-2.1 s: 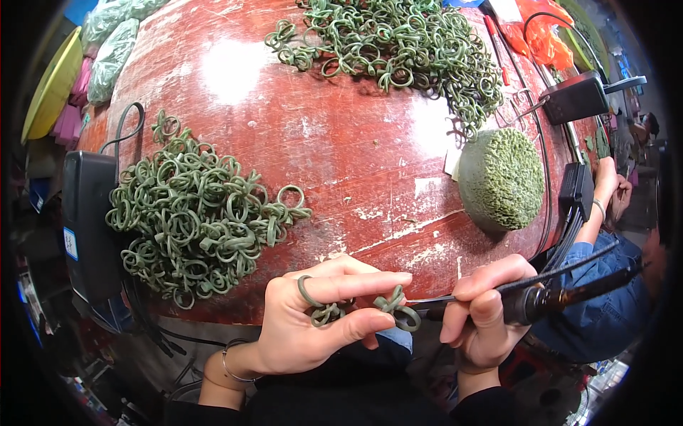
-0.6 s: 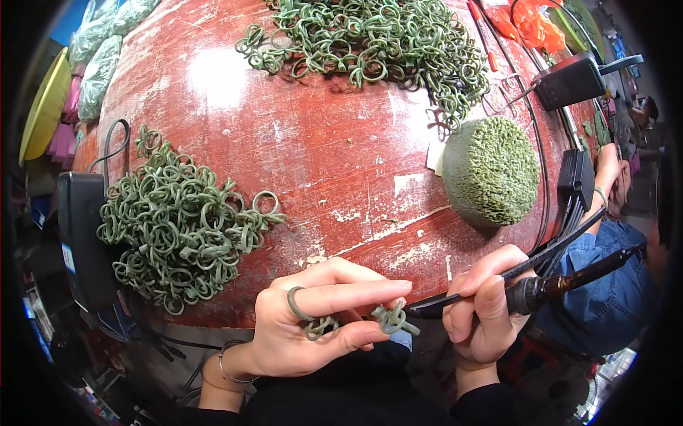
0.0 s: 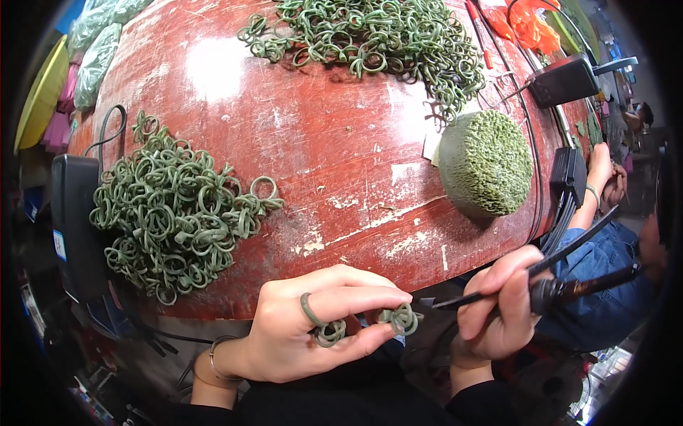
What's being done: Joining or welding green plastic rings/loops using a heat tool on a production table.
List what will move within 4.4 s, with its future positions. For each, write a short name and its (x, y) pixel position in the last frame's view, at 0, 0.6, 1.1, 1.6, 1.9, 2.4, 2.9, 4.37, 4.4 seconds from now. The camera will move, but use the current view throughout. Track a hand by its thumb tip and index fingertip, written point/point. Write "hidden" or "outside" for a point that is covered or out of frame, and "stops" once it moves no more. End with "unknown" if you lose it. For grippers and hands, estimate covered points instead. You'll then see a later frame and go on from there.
black and brown heat tool: (555, 292) (532, 321) (538, 306) (533, 350) (530, 342) (536, 332) (536, 308) (521, 332) (523, 332)
long thin dark file blade: (534, 269) (517, 290) (517, 278) (511, 322) (511, 313) (511, 307) (515, 283) (496, 309) (499, 310)
green plastic ring cluster: (400, 318) (400, 333) (391, 317) (387, 314) (381, 316) (382, 315) (369, 307) (359, 328) (362, 328)
small bunch of green plastic rings: (326, 327) (322, 348) (321, 323) (316, 320) (316, 321) (316, 319) (304, 300) (306, 304) (308, 304)
left hand: (387, 329)/(402, 298) (384, 348)/(400, 311) (383, 339)/(404, 291) (381, 333)/(388, 291) (382, 332)/(388, 297) (380, 328)/(400, 293) (375, 320)/(388, 269) (362, 324)/(394, 285) (363, 324)/(395, 287)
right hand: (528, 273)/(484, 283) (489, 313)/(445, 313) (500, 289)/(461, 283) (483, 336)/(451, 315) (480, 321)/(451, 307) (492, 316)/(450, 306) (506, 288)/(466, 284) (484, 329)/(427, 318) (483, 328)/(427, 319)

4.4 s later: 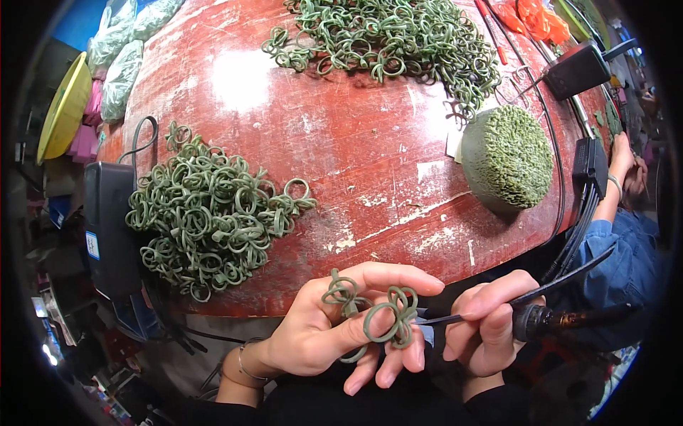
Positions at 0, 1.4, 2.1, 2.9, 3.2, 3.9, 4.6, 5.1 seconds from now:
black and brown heat tool: (546, 321) (551, 317) (527, 335) (546, 343) (540, 345) (544, 333) (532, 348) (534, 352)
long thin dark file blade: (523, 298) (526, 295) (513, 314) (528, 323) (516, 325) (528, 308) (523, 321) (527, 325)
green plastic ring cluster: (393, 317) (398, 308) (399, 311) (404, 324) (402, 326) (413, 315) (413, 308) (412, 306)
small bunch of green plastic rings: (343, 295) (356, 286) (370, 290) (372, 300) (364, 300) (344, 325) (352, 336) (343, 320)
left hand: (394, 311)/(424, 279) (393, 293)/(431, 274) (390, 298)/(444, 276) (397, 317)/(454, 296) (400, 314)/(450, 299) (401, 321)/(417, 280) (400, 311)/(411, 272) (395, 311)/(401, 271)
right hand: (507, 315)/(455, 310) (510, 300)/(467, 299) (474, 332)/(460, 317) (518, 335)/(499, 314) (509, 345)/(491, 326) (507, 318)/(487, 301) (488, 324)/(480, 303) (493, 326)/(485, 303)

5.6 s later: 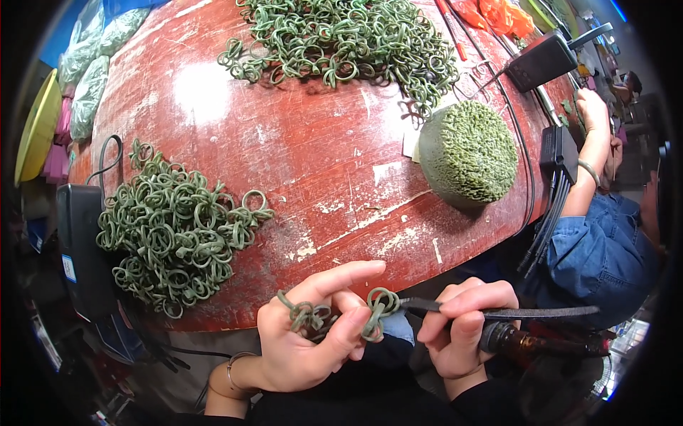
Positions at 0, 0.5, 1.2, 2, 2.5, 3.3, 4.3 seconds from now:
black and brown heat tool: (514, 341) (508, 335) (498, 344) (452, 331) (475, 310) (469, 306) (482, 146)
long thin dark file blade: (502, 313) (491, 310) (485, 317) (455, 282) (456, 266) (450, 263) (474, 125)
green plastic ring cluster: (380, 312) (374, 314) (378, 311) (370, 287) (391, 301) (386, 309) (314, 267)
small bunch of green plastic rings: (307, 316) (315, 297) (316, 298) (311, 311) (305, 306) (305, 297) (276, 271)
left hand: (363, 312)/(371, 261) (370, 302)/(388, 279) (367, 296)/(387, 276) (365, 299)/(358, 247) (355, 300)/(362, 259) (360, 311)/(369, 278) (306, 288)/(330, 255)
right hand: (465, 318)/(450, 299) (464, 318)/(448, 295) (452, 334)/(432, 311) (381, 324)/(389, 295) (410, 318)/(409, 300) (413, 315)/(403, 300) (440, 166)/(433, 138)

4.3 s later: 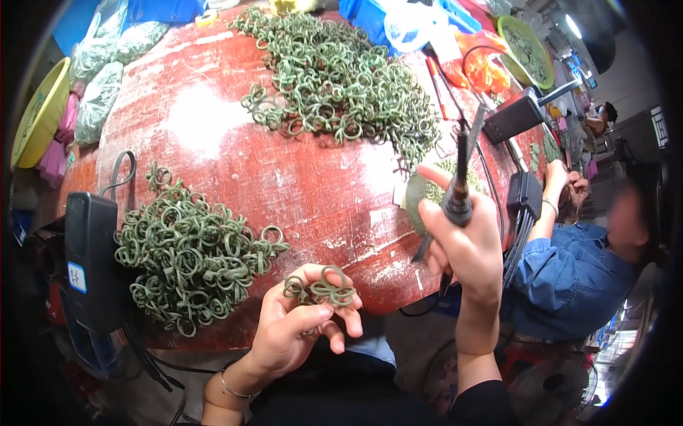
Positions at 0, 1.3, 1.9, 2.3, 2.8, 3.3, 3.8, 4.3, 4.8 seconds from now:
black and brown heat tool: (459, 197) (419, 189) (399, 201) (429, 258) (450, 305) (452, 306) (445, 306) (500, 308) (488, 307)
long thin dark file blade: (454, 181) (423, 166) (416, 174) (420, 217) (436, 253) (444, 258) (440, 258) (488, 294) (472, 291)
green plastic ring cluster: hidden (387, 183) (387, 194) (373, 253) (373, 305) (374, 308) (369, 304) (366, 308) (378, 317)
small bunch of green plastic rings: (299, 292) (296, 285) (298, 286) (308, 294) (319, 317) (316, 329) (314, 328) (316, 334) (326, 338)
left hand: (325, 305)/(342, 279) (338, 286)/(338, 280) (340, 286)/(342, 281) (350, 296)/(343, 257) (372, 322)/(374, 283) (367, 320)/(369, 280) (364, 321)/(357, 277) (364, 320)/(364, 285) (378, 331)/(380, 298)
right hand: (427, 212)/(422, 190) (400, 201)/(398, 189) (390, 213)/(406, 190) (388, 261)/(389, 257) (392, 316)/(390, 293) (394, 317)/(391, 296) (389, 314)/(388, 292) (479, 305)/(453, 298) (447, 301)/(433, 293)

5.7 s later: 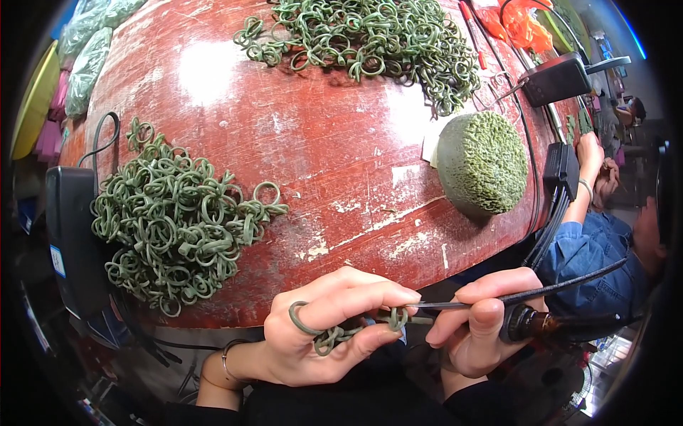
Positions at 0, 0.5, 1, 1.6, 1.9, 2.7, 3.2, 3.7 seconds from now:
black and brown heat tool: (536, 324) (532, 331) (531, 340) (525, 335) (525, 346) (523, 329) (531, 356) (520, 361)
long thin dark file blade: (523, 296) (516, 308) (516, 314) (513, 306) (508, 321) (513, 300) (514, 330) (507, 334)
small bunch of green plastic rings: (329, 335) (322, 339) (324, 320) (328, 323) (323, 335) (324, 325) stops
left hand: (399, 331)/(400, 295) (401, 340)/(398, 302) (398, 334)/(408, 303) (400, 333)/(401, 294) (392, 331)/(394, 292) (395, 341)/(397, 301) (387, 337)/(381, 312) (386, 332)/(386, 306)
right hand: (492, 305)/(475, 288) (479, 316)/(468, 296) (481, 324)/(468, 301) (478, 313)/(463, 295) (475, 336)/(468, 308) (470, 309)/(457, 299) (495, 336)/(488, 307) (488, 343)/(478, 310)

